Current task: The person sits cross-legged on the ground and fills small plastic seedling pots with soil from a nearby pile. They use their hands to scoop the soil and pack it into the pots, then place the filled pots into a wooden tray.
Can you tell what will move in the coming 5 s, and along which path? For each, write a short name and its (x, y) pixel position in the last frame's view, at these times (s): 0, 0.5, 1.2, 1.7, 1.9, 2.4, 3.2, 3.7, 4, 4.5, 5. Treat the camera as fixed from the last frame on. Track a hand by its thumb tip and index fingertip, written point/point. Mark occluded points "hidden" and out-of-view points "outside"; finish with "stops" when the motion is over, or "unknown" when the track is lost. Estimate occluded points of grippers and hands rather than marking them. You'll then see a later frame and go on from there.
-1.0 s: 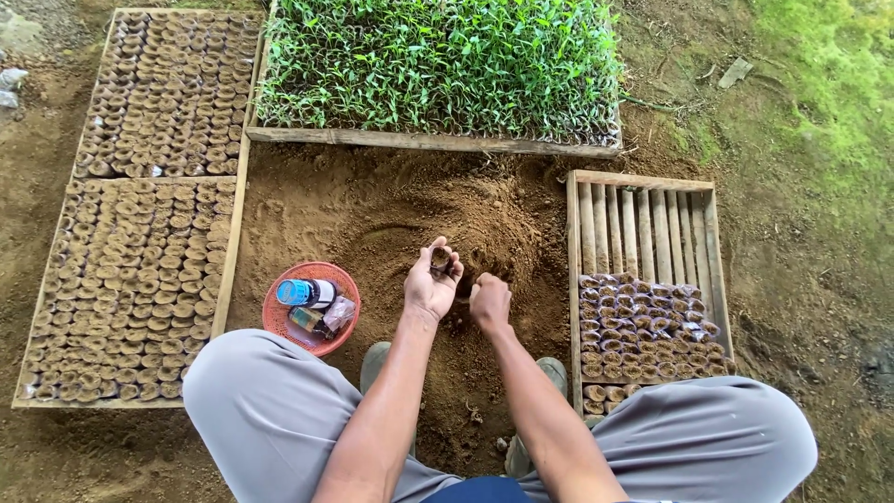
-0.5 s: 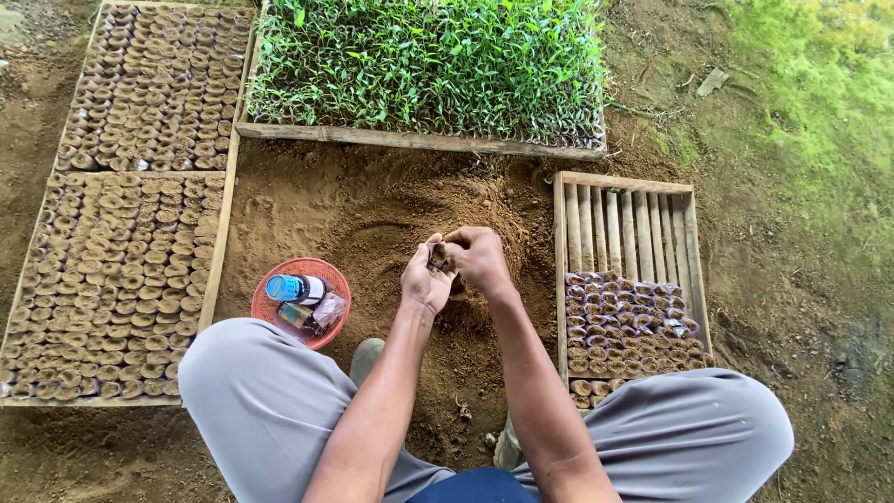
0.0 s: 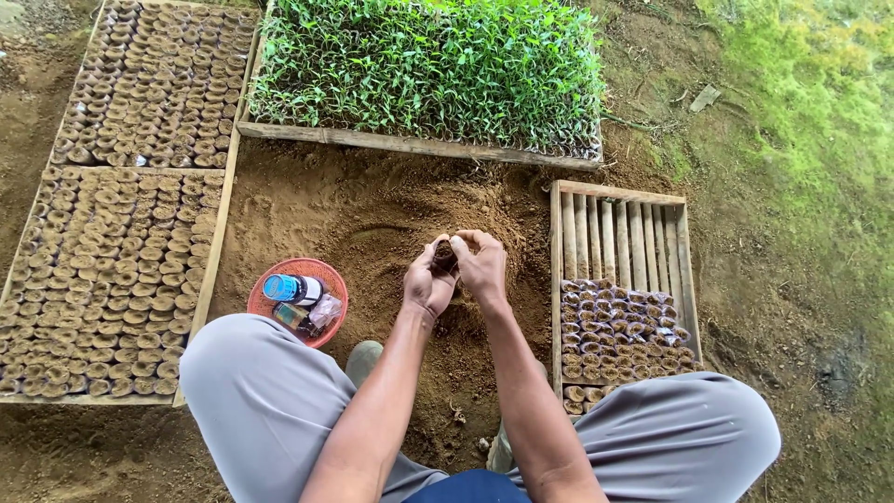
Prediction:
small plastic seedling pot with soil: (444, 256) (449, 256) (448, 244) (451, 250) (451, 251) (448, 254) (454, 251) (462, 263) (465, 266) (460, 280) (458, 281)
left hand: (427, 242)/(442, 236) (436, 240)/(451, 233) (430, 234)/(444, 224) (433, 244)/(447, 235) (435, 245)/(441, 229) (437, 243)/(443, 226) (439, 242)/(448, 233) (442, 250)/(451, 247) (444, 251)/(452, 249) (447, 263)/(454, 266) (444, 265)/(456, 270)
right hand: (454, 241)/(454, 237) (447, 237)/(455, 233) (466, 237)/(476, 234) (442, 253)/(457, 234) (446, 253)/(458, 234) (453, 234)/(466, 229) (456, 255)/(478, 244) (446, 264)/(466, 254) (447, 268)/(466, 260) (472, 259)/(474, 261) (471, 267)/(470, 270)

